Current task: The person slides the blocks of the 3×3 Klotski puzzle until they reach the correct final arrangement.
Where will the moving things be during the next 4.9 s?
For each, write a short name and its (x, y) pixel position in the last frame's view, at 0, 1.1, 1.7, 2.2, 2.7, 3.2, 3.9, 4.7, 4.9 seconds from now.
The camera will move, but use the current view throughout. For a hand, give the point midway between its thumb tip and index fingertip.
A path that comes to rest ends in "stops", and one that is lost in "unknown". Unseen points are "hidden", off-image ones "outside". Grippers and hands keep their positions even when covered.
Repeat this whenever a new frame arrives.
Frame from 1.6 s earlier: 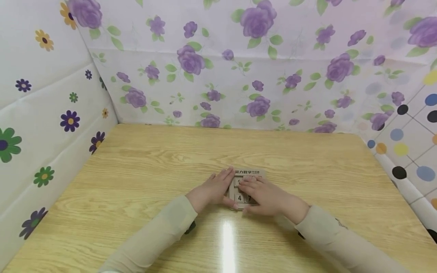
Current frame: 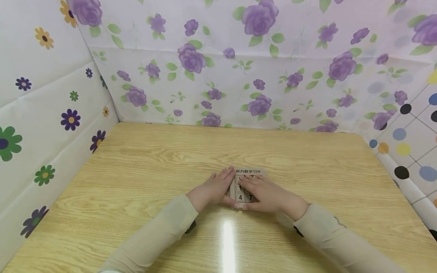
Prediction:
wooden tile numbered 6: hidden (259, 179) (259, 179) (259, 179) (259, 179) (259, 179) (258, 180) (260, 189) (261, 189)

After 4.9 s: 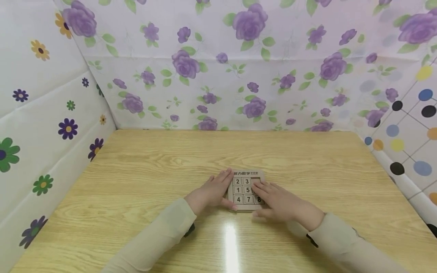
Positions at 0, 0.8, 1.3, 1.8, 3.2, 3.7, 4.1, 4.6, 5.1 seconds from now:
wooden tile numbered 1: (238, 190) (238, 190) (238, 190) (238, 190) (238, 190) (238, 187) (237, 182) stops
wooden tile numbered 2: (238, 181) (238, 181) (238, 181) (238, 181) (245, 182) stops
wooden tile numbered 3: (247, 181) (249, 181) (256, 181) hidden (256, 181) stops
right hand: (249, 197) (243, 192) (249, 192) (239, 193) (239, 198) (235, 198) (234, 193) (237, 206) (238, 214)

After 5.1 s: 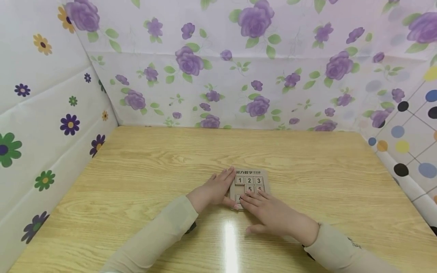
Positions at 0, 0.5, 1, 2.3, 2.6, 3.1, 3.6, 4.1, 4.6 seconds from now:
wooden tile numbered 4: (240, 199) (240, 190) (240, 189) (240, 191) (241, 198) stops
wooden tile numbered 5: (250, 189) (250, 189) (250, 189) (250, 189) (250, 189) (250, 189) (242, 189) stops
right hand: (240, 213) (239, 205) (245, 200) (240, 204) (240, 212) (248, 202) (240, 202) (242, 201) (257, 201)

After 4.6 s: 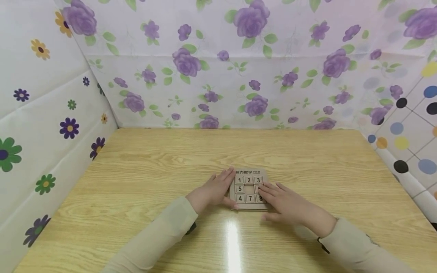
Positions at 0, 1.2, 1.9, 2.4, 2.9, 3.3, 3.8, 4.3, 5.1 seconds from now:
wooden tile numbered 4: (240, 198) (240, 198) (240, 198) (240, 198) (240, 198) (240, 198) (240, 198) (242, 198) (250, 199)
wooden tile numbered 6: (259, 189) (250, 189) stops
wooden tile numbered 8: (260, 198) (260, 198) (260, 191) stops
right hand: (257, 201) (257, 208) (257, 201) (254, 203) (249, 211) (255, 210) (247, 210) (241, 209) (249, 208)

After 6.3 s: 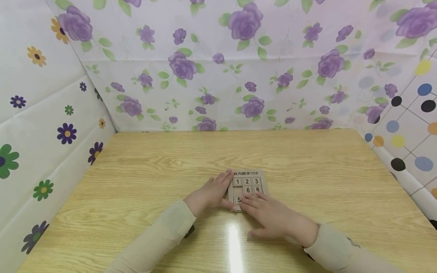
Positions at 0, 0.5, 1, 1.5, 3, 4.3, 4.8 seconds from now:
wooden tile numbered 6: (248, 190) (248, 190) (247, 190) hidden (238, 191) stops
right hand: (241, 216) (244, 208) (243, 208) unknown

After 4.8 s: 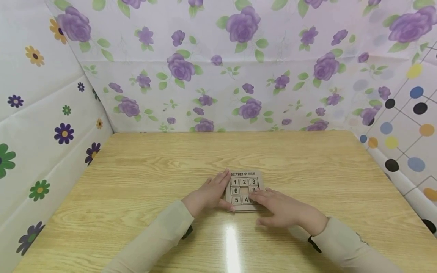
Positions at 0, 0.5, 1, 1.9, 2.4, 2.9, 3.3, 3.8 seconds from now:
wooden tile numbered 7: hidden hidden hidden hidden (255, 200) (254, 192) stops
wooden tile numbered 8: (254, 190) (253, 191) (248, 190) stops
right hand: (249, 205) (248, 203) (244, 205) (247, 206) (251, 213) (249, 206) (247, 206) (241, 214)

